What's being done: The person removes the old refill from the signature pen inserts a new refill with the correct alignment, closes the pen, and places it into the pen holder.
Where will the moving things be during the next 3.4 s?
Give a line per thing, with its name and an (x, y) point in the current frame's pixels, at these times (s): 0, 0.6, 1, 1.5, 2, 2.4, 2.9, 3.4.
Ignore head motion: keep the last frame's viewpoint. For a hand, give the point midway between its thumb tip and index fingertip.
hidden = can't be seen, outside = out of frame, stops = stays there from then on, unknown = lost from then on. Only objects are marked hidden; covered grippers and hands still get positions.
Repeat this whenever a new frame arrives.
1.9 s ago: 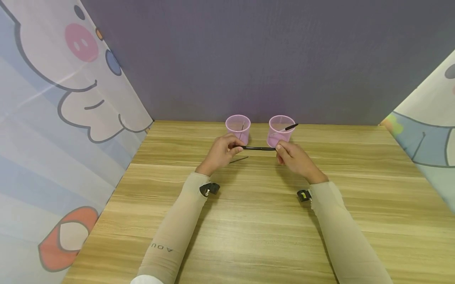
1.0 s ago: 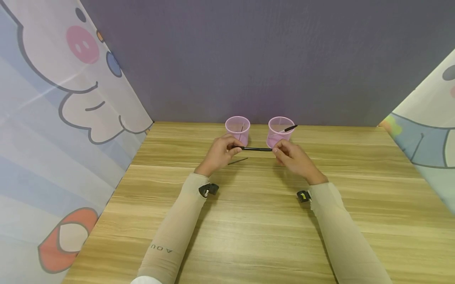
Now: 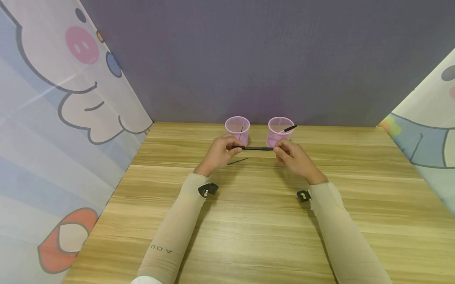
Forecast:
black signature pen: (258, 149) (259, 148) (259, 147) (260, 147) (266, 142) (282, 132) (292, 124) (284, 132)
left hand: (243, 149) (243, 148) (242, 148) (240, 147) (232, 140) (225, 137) (222, 142) (221, 143)
right hand: (277, 152) (279, 150) (282, 149) (282, 149) (290, 144) (308, 134) (316, 124) (302, 124)

